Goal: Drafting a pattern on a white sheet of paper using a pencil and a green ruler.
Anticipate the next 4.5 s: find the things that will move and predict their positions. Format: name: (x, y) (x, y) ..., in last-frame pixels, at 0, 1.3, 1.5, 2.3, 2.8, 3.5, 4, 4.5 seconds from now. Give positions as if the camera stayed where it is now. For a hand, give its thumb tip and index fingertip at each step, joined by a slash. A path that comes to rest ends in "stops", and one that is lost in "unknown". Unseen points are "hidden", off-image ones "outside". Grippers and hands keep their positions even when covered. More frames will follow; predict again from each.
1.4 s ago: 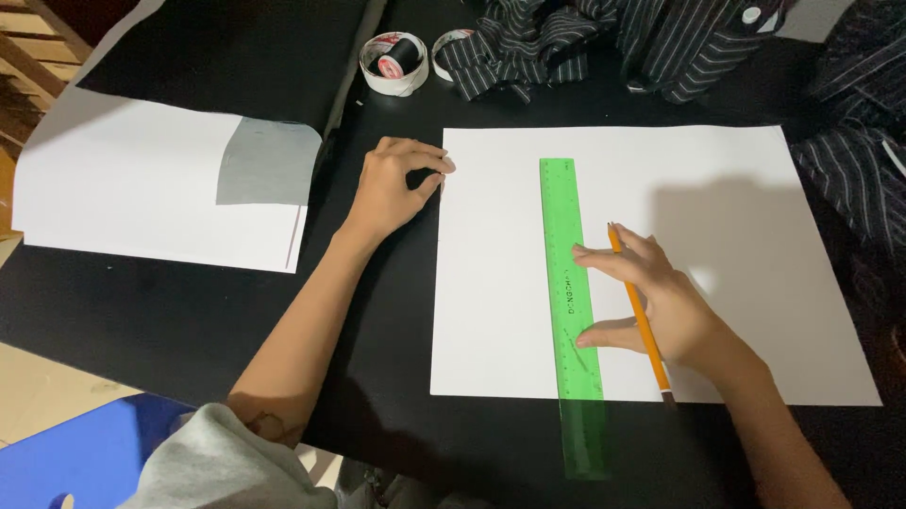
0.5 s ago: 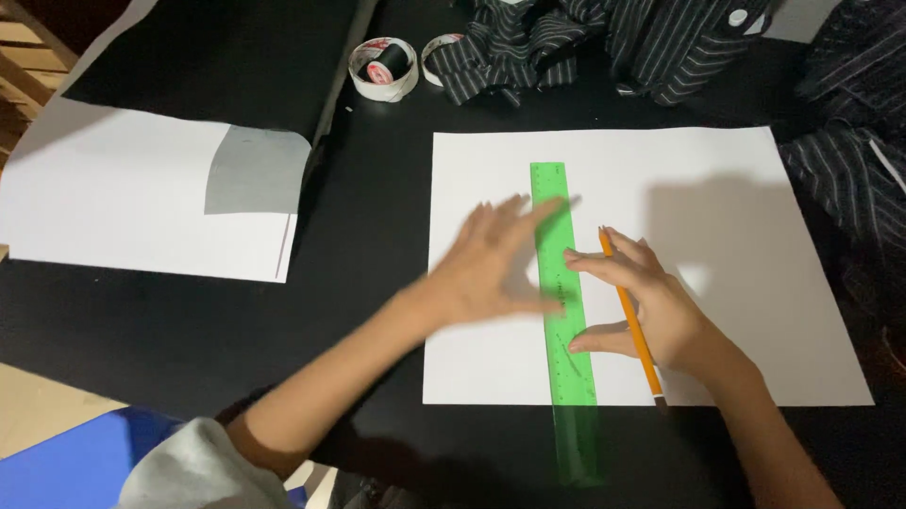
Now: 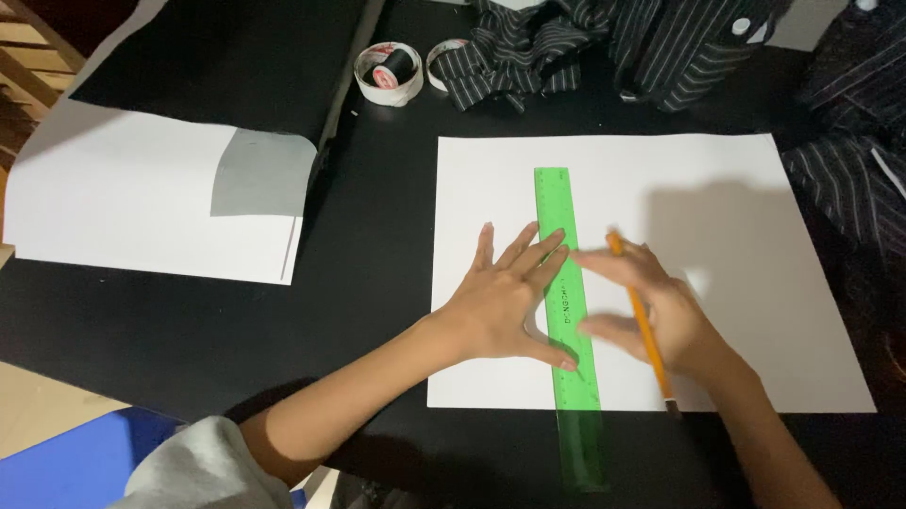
green transparent ruler: (568, 314) (567, 314) (567, 313) (568, 313) (568, 314) (449, 305) (473, 321) (474, 308)
orange pencil: (643, 322) (672, 277) (646, 294) (689, 261) (679, 302) (704, 290) (696, 299) (703, 292)
left hand: (572, 371)/(566, 247) (577, 377)/(566, 252) (578, 376)/(565, 250) (573, 373)/(561, 258) (577, 375)/(563, 257) (470, 324)/(403, 249) (567, 410)/(538, 330) (546, 393)/(540, 336)
right hand: (588, 330)/(582, 255) (608, 301)/(605, 323) (604, 343)/(609, 368) (606, 277)/(609, 302) (626, 254)/(620, 253) (673, 238)/(649, 240) (660, 250)/(621, 252) (661, 245)/(625, 246)

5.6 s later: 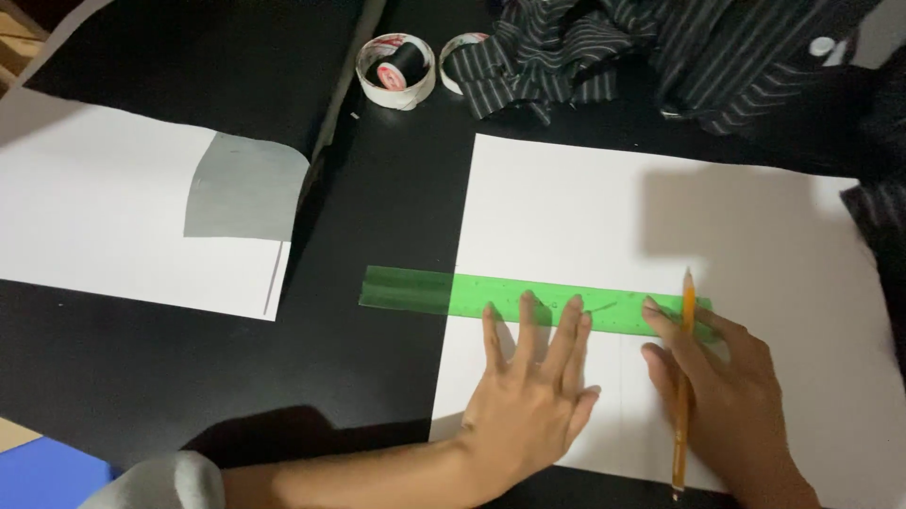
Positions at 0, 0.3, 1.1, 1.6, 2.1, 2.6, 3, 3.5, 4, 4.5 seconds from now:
left hand: (598, 394)/(588, 316) (599, 391)/(588, 311) (582, 404)/(590, 309) (582, 410)/(590, 309) (589, 393)/(590, 306) (595, 389)/(590, 305) (595, 392)/(591, 308) (597, 387)/(592, 308) (597, 389)/(585, 310) (616, 397)/(584, 310)

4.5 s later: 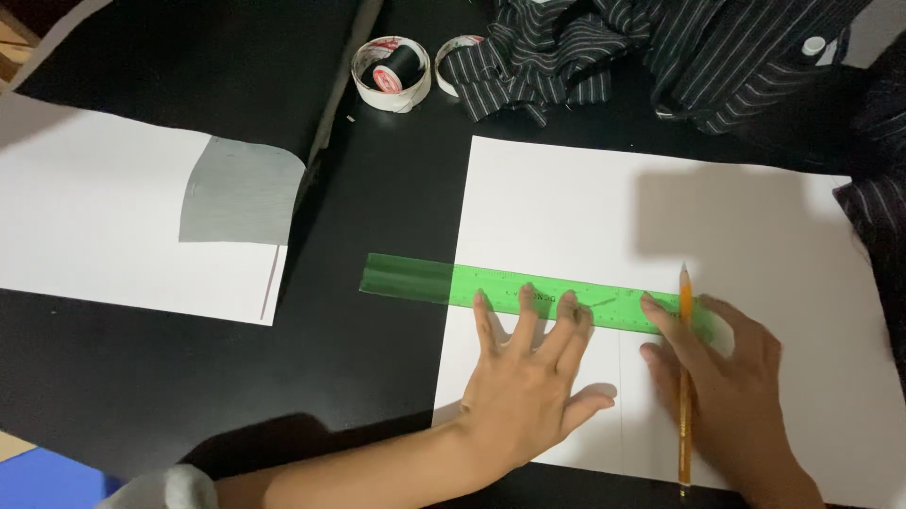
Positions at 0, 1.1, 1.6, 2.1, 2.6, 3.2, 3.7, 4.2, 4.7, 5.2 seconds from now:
orange pencil: (685, 380) (726, 368) (727, 370) (725, 363) (727, 362) (728, 364) (728, 362) (737, 367) (561, 236) (553, 233)
left hand: (617, 395)/(583, 308) (574, 369)/(580, 308) (403, 304)/(425, 263) (406, 303)/(424, 261) (406, 302)/(427, 260) (407, 302)/(428, 261) (529, 342)/(542, 313) (557, 377)/(550, 304) (550, 381)/(546, 312) (550, 378)/(538, 309)
right hand: (650, 351)/(649, 313) (676, 350)/(657, 325) (678, 338)/(669, 342) (672, 340)/(659, 321) (670, 333)/(660, 333) (677, 338)/(665, 340) (678, 349)/(668, 335) (665, 355)/(664, 328) (490, 224)/(505, 253) (484, 223)/(497, 253)

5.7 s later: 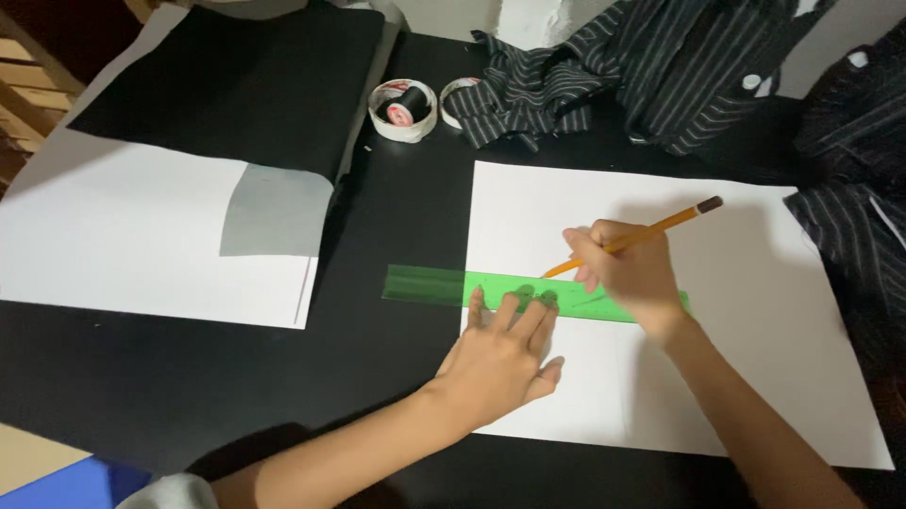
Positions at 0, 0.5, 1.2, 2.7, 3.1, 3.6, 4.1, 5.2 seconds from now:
green transparent ruler: (537, 294) (542, 299) (487, 295) (482, 233) (476, 252) stops
orange pencil: (631, 239) (708, 270) (764, 294) (712, 282) (741, 287) (613, 311) (604, 302) (601, 304)
white sheet of paper: (651, 298) (651, 298) (642, 331) (675, 299) (662, 294) stops
left hand: (560, 363)/(549, 305) (558, 363)/(547, 308) (508, 288)/(518, 274) (559, 230)/(572, 196) (559, 242)/(566, 201) (558, 235)/(568, 204) stops
right hand: (569, 237)/(606, 273) (642, 255)/(657, 294) (723, 253)/(702, 262) (687, 271)/(688, 245) (714, 251)/(717, 225) (552, 308)/(571, 306) (538, 288)/(561, 309) (538, 294)/(557, 309)

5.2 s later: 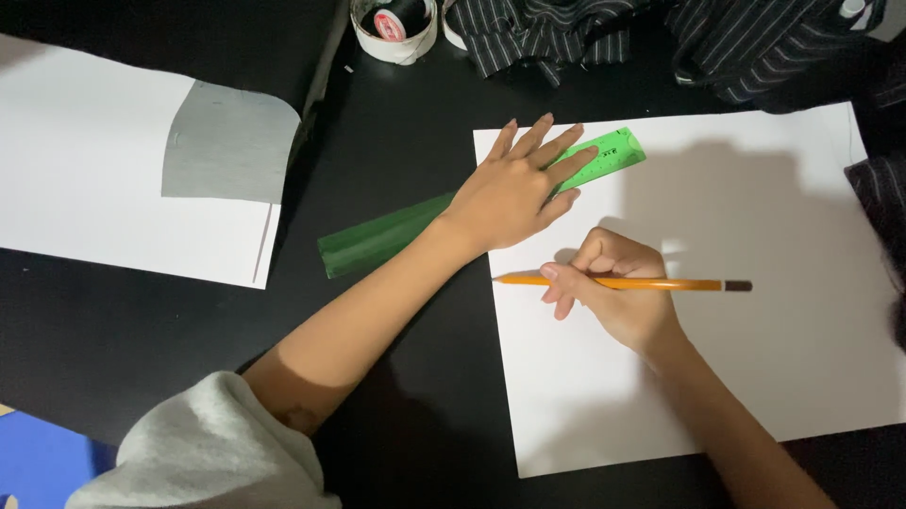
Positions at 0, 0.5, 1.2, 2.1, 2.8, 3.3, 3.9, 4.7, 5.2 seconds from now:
green transparent ruler: (483, 201) (483, 201) (484, 202) (483, 202) (482, 201) (481, 203) (412, 267) (399, 259) (395, 257)
orange pencil: (621, 283) (625, 283) (624, 287) (619, 302) (626, 305) (736, 280) (786, 347) (661, 337) (635, 349)
white sheet of paper: (695, 271) (695, 271) (695, 271) (695, 271) (695, 271) (705, 276) (696, 321) (652, 273) (652, 273)
left hand: (576, 191)/(592, 152) (575, 194)/(591, 154) (575, 192)/(594, 152) (572, 193)/(595, 152) (575, 194)/(595, 151) (576, 194)/(591, 151) (510, 244)/(522, 203) (551, 210)/(569, 187) (552, 207)/(568, 188)
right hand: (546, 264)/(568, 284) (552, 254)/(568, 274) (546, 269)/(567, 287) (543, 272)/(563, 283) (539, 273)/(564, 282) (693, 210)/(697, 234) (768, 309)/(762, 288) (615, 301)/(641, 338) (583, 322)/(609, 343)

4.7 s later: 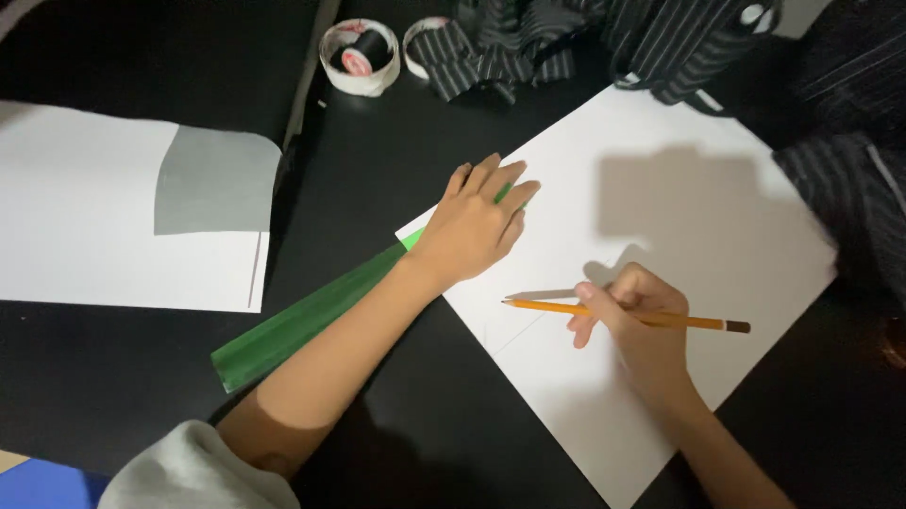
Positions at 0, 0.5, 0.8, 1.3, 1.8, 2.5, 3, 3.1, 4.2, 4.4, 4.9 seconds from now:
orange pencil: (626, 314) (604, 327) (607, 331) (607, 332) (601, 332) (608, 330) (601, 338) (616, 324) (622, 344) (590, 365) (611, 347)
right hand: (583, 287)/(609, 317) (556, 309)/(581, 326) (554, 320)/(588, 336) (554, 321)/(584, 342) (550, 317)/(577, 338) (556, 319)/(580, 340) (545, 319)/(570, 336) (561, 299)/(581, 324) (581, 303)/(603, 338) (546, 328)/(589, 365) (565, 310)/(581, 331)

